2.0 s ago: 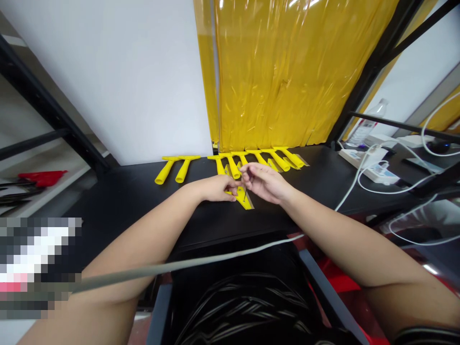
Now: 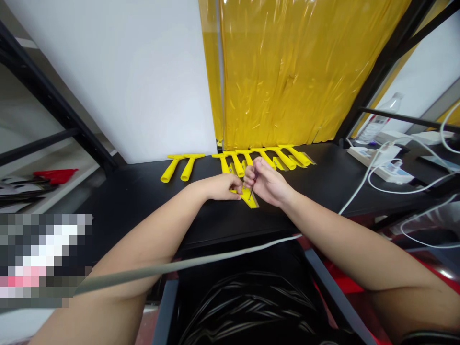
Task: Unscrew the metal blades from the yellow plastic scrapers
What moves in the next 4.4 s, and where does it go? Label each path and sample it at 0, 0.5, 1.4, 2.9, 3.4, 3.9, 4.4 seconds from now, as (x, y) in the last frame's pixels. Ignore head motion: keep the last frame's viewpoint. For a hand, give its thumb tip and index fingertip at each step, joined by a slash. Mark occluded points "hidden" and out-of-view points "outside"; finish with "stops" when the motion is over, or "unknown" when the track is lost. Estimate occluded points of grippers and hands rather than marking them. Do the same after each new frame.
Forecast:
small screwdriver: (252, 185) (254, 185) (254, 184) (263, 174) (264, 181) (263, 185) (263, 178)
yellow plastic scraper: (241, 193) (242, 193) (243, 193) (239, 188) (239, 184) (237, 181) (235, 177)
left hand: (240, 200)/(239, 197) (240, 200)/(240, 197) (240, 199)/(239, 197) (237, 197)/(236, 194) (240, 193)/(235, 191) (237, 189)/(233, 187) (235, 187)/(230, 185)
right hand: (255, 159)/(257, 169) (255, 159)/(256, 173) (257, 160)/(256, 170) (252, 176)/(256, 177) (252, 191)/(251, 183) (253, 194)/(250, 184) (256, 184)/(257, 186)

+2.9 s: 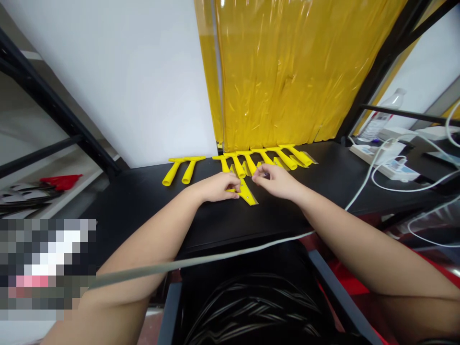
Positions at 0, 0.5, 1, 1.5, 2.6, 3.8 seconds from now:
small screwdriver: (263, 175) (265, 182) (264, 185) (263, 179) (256, 176) (260, 188)
yellow plastic scraper: (239, 190) (240, 185) (238, 183) (236, 179) (227, 176) (232, 170)
left hand: (238, 198)/(237, 196) (241, 194)/(236, 192) (238, 190)/(233, 188) (236, 189)/(231, 187) (227, 184)/(225, 183) (235, 177)/(235, 177)
right hand: (252, 178)/(256, 178) (253, 192)/(252, 184) (254, 195)/(251, 185) (257, 185)/(258, 187) (246, 184)/(246, 185) (242, 175)/(247, 165)

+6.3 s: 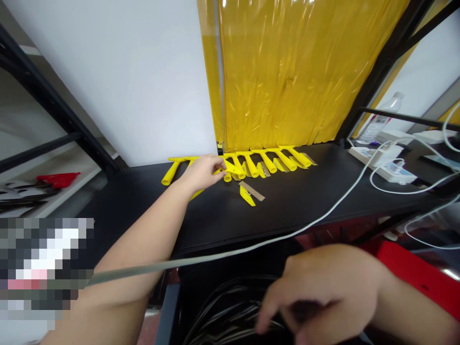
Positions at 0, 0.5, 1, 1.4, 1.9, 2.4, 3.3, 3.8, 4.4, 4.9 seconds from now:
yellow plastic scraper: (218, 172) (209, 174) (207, 173) (218, 174) (257, 157) (279, 149) (276, 154) (264, 155) (203, 151) (197, 159)
metal scraper blade: (254, 192) (254, 192) (254, 192) (254, 192) (254, 192) (257, 197) (219, 175) (221, 171) stops
yellow plastic clamp plate: (247, 196) (247, 196) (247, 196) (247, 196) (247, 196) (250, 201) (213, 178) (216, 172) stops
white cable: (277, 239) (283, 200) (351, 277) (307, 252) stops
left hand: (224, 173)/(223, 172) (222, 168)/(220, 166) (222, 167)/(220, 165) (230, 159)/(223, 157) (243, 154)/(236, 156) (250, 198)/(260, 199) (214, 176)/(219, 177) (217, 160)/(217, 158) (214, 166)/(210, 159) (198, 168)/(195, 161)
right hand: (296, 331)/(254, 312) (278, 177)/(293, 146) outside (258, 147)/(257, 147) (250, 166)/(251, 162) (271, 155)/(272, 155) (269, 158)/(270, 157) (254, 159)/(258, 156) (225, 175)/(225, 169) (229, 179)/(224, 175)

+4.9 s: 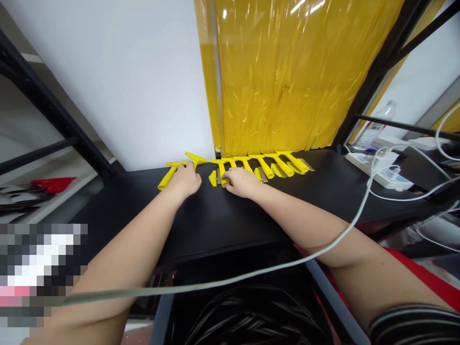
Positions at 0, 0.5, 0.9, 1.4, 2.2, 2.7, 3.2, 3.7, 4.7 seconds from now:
small screwdriver: hidden hidden hidden hidden hidden hidden hidden (259, 155) (245, 176)
yellow plastic scraper: (193, 166) (204, 171) (205, 171) stops
yellow plastic scraper: (187, 172) (187, 172) (187, 172) (187, 172) (187, 172) (183, 171) (201, 176) (231, 185) (235, 199)
left hand: (196, 173)/(193, 167) (208, 178)/(206, 173) (210, 176)/(207, 173) (207, 175)/(208, 172) (194, 170)/(190, 166) (186, 179)/(180, 171) unknown
right hand: (226, 185)/(222, 180) (225, 185)/(221, 180) (225, 186)/(222, 180) (235, 180)/(225, 175) (231, 183)/(225, 180) (232, 180)/(228, 178) (238, 163)/(242, 163) (256, 138)/(259, 141) (239, 169)/(249, 165)

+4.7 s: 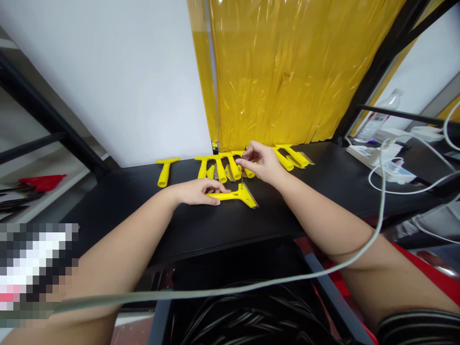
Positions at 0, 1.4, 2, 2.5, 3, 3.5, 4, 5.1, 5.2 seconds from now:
small screwdriver: (242, 171) (244, 171) (243, 171) (243, 170) (244, 172) (242, 174) (256, 178) (249, 186) (249, 184)
right hand: (236, 164)/(247, 160) (242, 147)/(240, 158) (242, 146)/(246, 158) (242, 145)/(245, 156) (241, 146)/(241, 158) (241, 150)/(244, 159) (260, 144)/(260, 157) (251, 169)/(244, 176) (251, 165)/(249, 170)

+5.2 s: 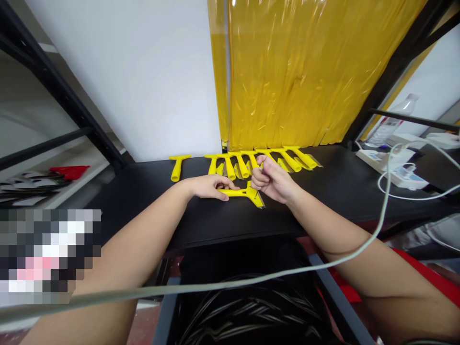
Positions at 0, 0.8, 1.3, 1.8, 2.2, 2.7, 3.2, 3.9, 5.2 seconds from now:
small screwdriver: (259, 181) (259, 183) (260, 182) (259, 183) (259, 184) (260, 184) (259, 184) (260, 183) (252, 170)
right hand: (262, 163)/(259, 168) (259, 165)/(259, 172) (262, 160)/(260, 172) (264, 162)/(259, 167) (261, 162)/(261, 170) (263, 160)/(259, 171) (262, 162)/(260, 172) (268, 154)/(262, 168) (252, 148)/(253, 160)

